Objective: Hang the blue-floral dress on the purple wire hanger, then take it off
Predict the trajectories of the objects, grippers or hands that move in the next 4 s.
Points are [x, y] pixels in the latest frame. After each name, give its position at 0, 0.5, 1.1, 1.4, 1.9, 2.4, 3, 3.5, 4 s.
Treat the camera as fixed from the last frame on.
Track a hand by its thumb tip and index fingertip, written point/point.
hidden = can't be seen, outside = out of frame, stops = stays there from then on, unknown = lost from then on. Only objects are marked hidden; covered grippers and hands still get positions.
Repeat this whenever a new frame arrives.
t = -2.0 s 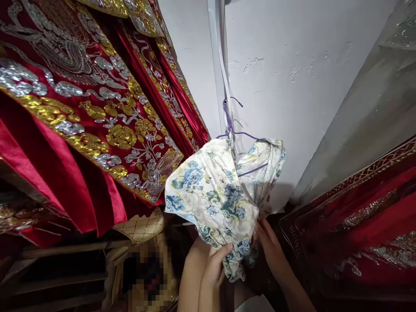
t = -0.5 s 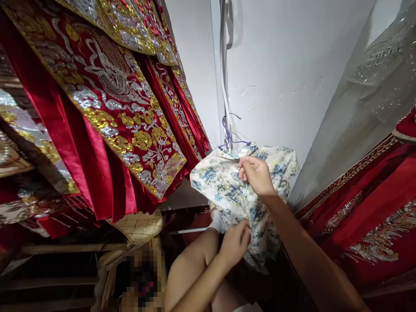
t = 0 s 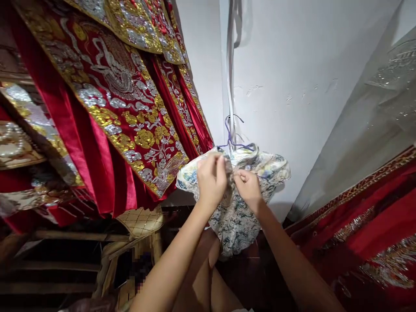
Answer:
blue-floral dress: [234, 198] [234, 192] [247, 226] [246, 244] [233, 217] [227, 223] [230, 202] [233, 205] [237, 208]
purple wire hanger: [233, 151] [233, 151] [233, 151] [233, 151] [225, 155] [240, 163] [234, 158] [232, 155] [230, 153]
left hand: [219, 157]/[223, 162] [178, 186]/[175, 191] [236, 219]/[239, 226] [243, 217]/[249, 213] [207, 222]/[192, 230] [188, 213]/[186, 212] [204, 168]/[209, 162] unknown
right hand: [233, 176]/[240, 186] [234, 217]/[240, 230] unknown

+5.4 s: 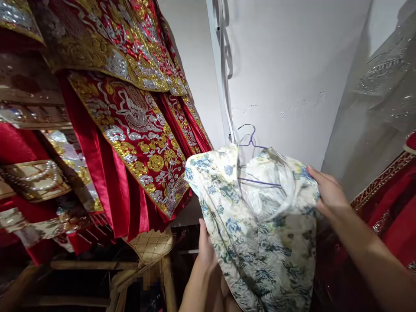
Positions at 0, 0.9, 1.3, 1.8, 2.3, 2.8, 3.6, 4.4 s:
blue-floral dress: [257, 227] [240, 213] [234, 219] [253, 206] [257, 200] [250, 206] [257, 217] [258, 255]
purple wire hanger: [254, 165] [242, 175] stops
left hand: [207, 217]/[223, 214] [249, 266]/[240, 255] [237, 268]/[227, 260] [259, 265]/[262, 276] [271, 263]/[274, 254] [240, 179]/[241, 182] [215, 222]/[214, 222] [243, 251]/[248, 253]
right hand: [303, 166]/[304, 174] [258, 239]/[262, 250] [253, 246]/[258, 266] [254, 240]/[259, 256] [256, 197]/[259, 212] [241, 177]/[243, 183] [280, 225]/[283, 238] [253, 231]/[248, 223]

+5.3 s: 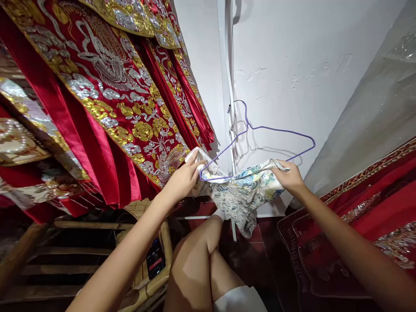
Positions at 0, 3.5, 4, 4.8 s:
blue-floral dress: [242, 192] [218, 199] [231, 189] [243, 186]
left hand: [201, 168]/[206, 163] [216, 219]/[208, 222] [215, 219]/[215, 216] [243, 226]/[245, 229]
right hand: [269, 167]/[272, 172] [241, 216]/[242, 229] [238, 233]/[240, 249] [241, 181]/[240, 190]

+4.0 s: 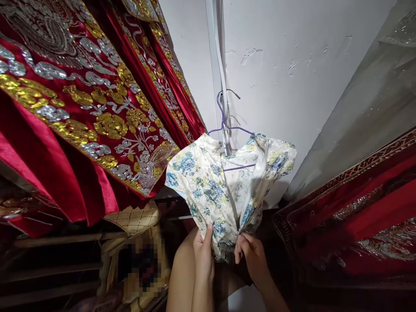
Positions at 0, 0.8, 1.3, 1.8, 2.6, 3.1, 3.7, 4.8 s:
blue-floral dress: [228, 189] [240, 185] [243, 184] [236, 187] [237, 186] [251, 225] [236, 226] [239, 194]
purple wire hanger: [228, 149] [228, 149] [228, 149] [228, 149] [228, 149] [228, 149] [228, 149] [236, 145]
left hand: [211, 223]/[210, 218] [241, 226]/[244, 230] [229, 166]/[232, 152] [219, 155]/[221, 159] [197, 185]/[198, 183] [253, 219]/[259, 222] [213, 227]/[207, 230] [198, 153]/[204, 152]
right hand: [237, 236]/[239, 254] [238, 181]/[238, 191] [243, 157]/[243, 168] [224, 161]/[228, 172] [237, 211]/[246, 222] [248, 185]/[241, 202] [249, 176]/[239, 160] [279, 162]/[283, 132]

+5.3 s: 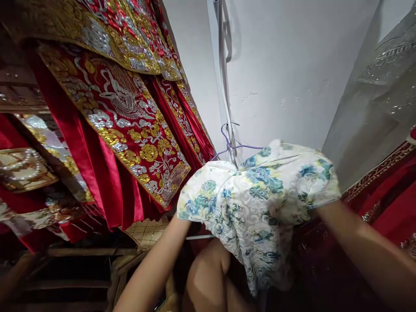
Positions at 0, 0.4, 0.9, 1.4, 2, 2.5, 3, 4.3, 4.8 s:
blue-floral dress: [255, 206] [247, 200] [239, 194] [201, 251] [209, 249] [223, 231] [212, 218] [232, 206] [221, 205]
purple wire hanger: [234, 158] [224, 157] [214, 156] [196, 231] [217, 224] [224, 202] [208, 190] [240, 165] [240, 165]

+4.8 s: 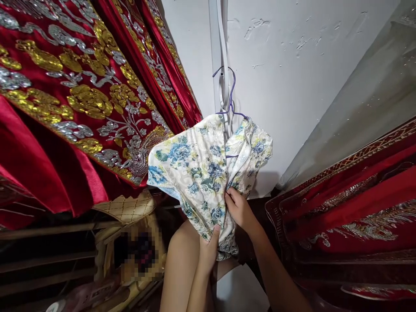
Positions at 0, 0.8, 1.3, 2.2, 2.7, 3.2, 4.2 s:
blue-floral dress: [209, 178] [240, 165] [239, 162] [236, 169] [247, 204] [246, 243] [223, 199]
left hand: [218, 222]/[210, 211] [239, 211]/[238, 211] [239, 202]/[243, 204] [182, 165]/[181, 166] [222, 174]/[223, 178] [237, 205]/[238, 193] [179, 185]/[186, 187]
right hand: [224, 193]/[230, 201] [238, 211]/[240, 222] [240, 134]/[241, 145] [252, 187]/[253, 201] [249, 203]/[250, 216] unknown

